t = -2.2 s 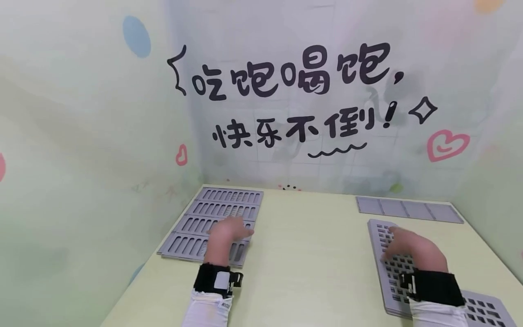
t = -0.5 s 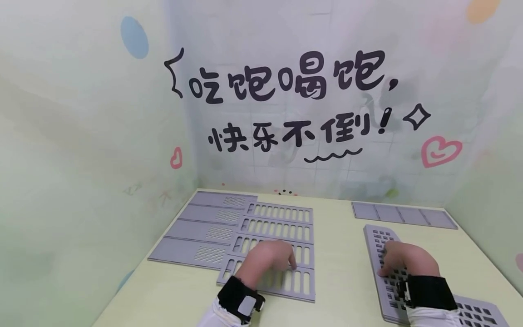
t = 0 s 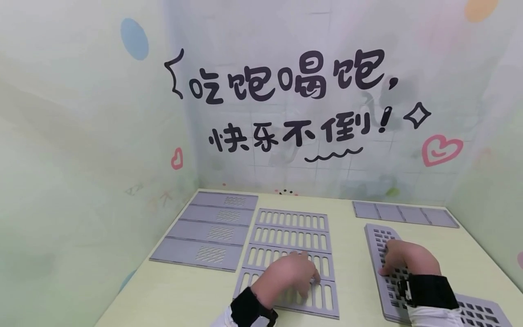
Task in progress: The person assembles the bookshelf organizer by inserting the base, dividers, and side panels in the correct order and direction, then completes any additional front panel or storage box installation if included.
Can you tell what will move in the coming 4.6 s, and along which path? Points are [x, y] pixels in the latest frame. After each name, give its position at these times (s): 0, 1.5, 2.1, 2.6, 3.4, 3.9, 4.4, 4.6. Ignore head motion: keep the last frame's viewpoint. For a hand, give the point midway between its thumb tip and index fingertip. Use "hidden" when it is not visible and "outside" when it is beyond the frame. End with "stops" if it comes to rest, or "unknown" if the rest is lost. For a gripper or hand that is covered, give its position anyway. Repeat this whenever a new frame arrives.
gray L-shaped lattice divider: [403, 290] [393, 223] [393, 224] [392, 224] [365, 186] [360, 194] [356, 194] [348, 193]
right hand: [376, 264] [401, 200] [396, 212] [396, 217] [372, 178] [365, 186] [361, 186] [351, 186]

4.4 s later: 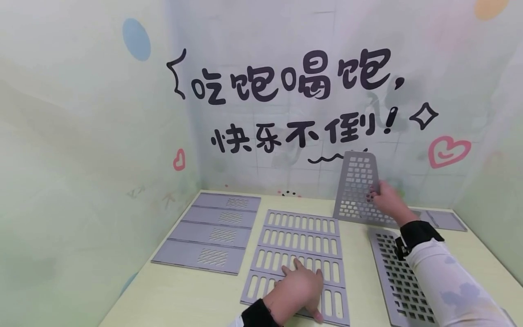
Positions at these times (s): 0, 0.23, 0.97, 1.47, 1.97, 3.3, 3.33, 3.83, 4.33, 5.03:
gray L-shaped lattice divider: [360, 196] [352, 195] [311, 191] [300, 189] [301, 191] [288, 189] stops
gray L-shaped lattice divider: [409, 296] [409, 296] [409, 296] [409, 296] [409, 296] [409, 296] [409, 296] [410, 295] [409, 271] [393, 222]
right hand: [365, 188] [355, 188] [313, 189] [304, 191] [337, 207] [360, 222] [365, 226] [395, 257] [402, 229] [397, 200]

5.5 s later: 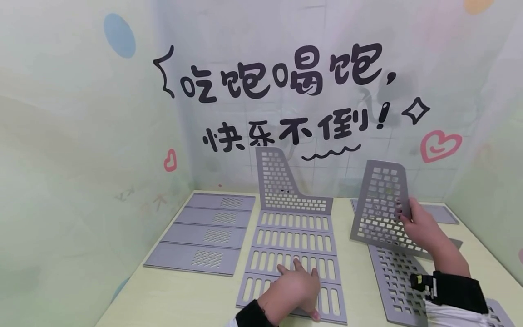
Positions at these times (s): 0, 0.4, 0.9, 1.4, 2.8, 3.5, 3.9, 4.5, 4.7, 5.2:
gray L-shaped lattice divider: [386, 216] [382, 215] [374, 211] [367, 210] [361, 209] [347, 207] [347, 209] [347, 208] [342, 208] [334, 207]
right hand: [393, 208] [388, 213] [380, 210] [374, 208] [369, 202] [354, 204] [375, 219] [376, 219] [371, 219] [363, 218]

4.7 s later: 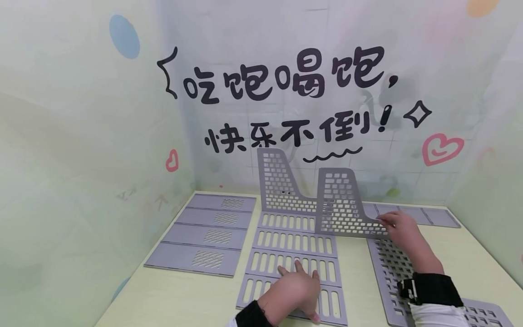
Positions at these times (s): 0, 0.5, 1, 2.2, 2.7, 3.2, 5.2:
gray L-shaped lattice divider: [342, 211] [334, 210] [323, 207] [310, 208] [300, 208] [283, 205] [282, 198]
right hand: [371, 222] [363, 220] [353, 219] [354, 221] [347, 218] [332, 220] unknown

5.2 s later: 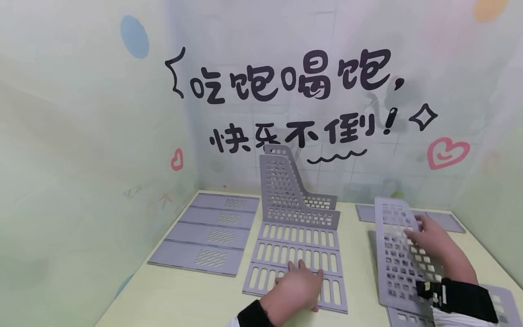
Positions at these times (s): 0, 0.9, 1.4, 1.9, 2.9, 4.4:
gray L-shaped lattice divider: hidden [368, 224] [369, 224] [349, 223] [348, 224] [320, 220]

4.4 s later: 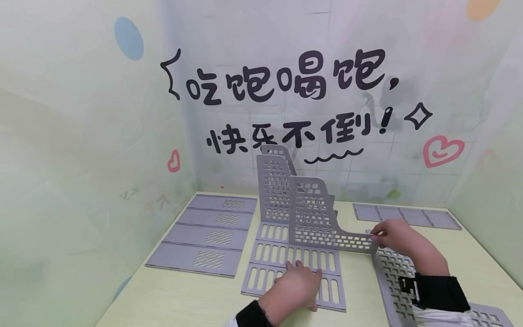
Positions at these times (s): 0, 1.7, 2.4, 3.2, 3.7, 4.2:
gray slotted base panel: [297, 251] [297, 251] [297, 250] [315, 252] [314, 250] [312, 244]
gray L-shaped lattice divider: [279, 152] [279, 152] [280, 151] [293, 153] [292, 152] [291, 148]
gray L-shaped lattice divider: [279, 195] [279, 195] [279, 165] [293, 165] [292, 164] [291, 161]
gray L-shaped lattice divider: [315, 221] [280, 216] [282, 217] [298, 216] [298, 217] [296, 212]
gray L-shaped lattice divider: [401, 292] [401, 292] [401, 292] [401, 292] [401, 292] [416, 281]
left hand: [314, 290] [312, 289] [302, 291] [303, 286] [304, 286] [295, 276]
right hand: [364, 239] [328, 236] [329, 236] [342, 232] unknown

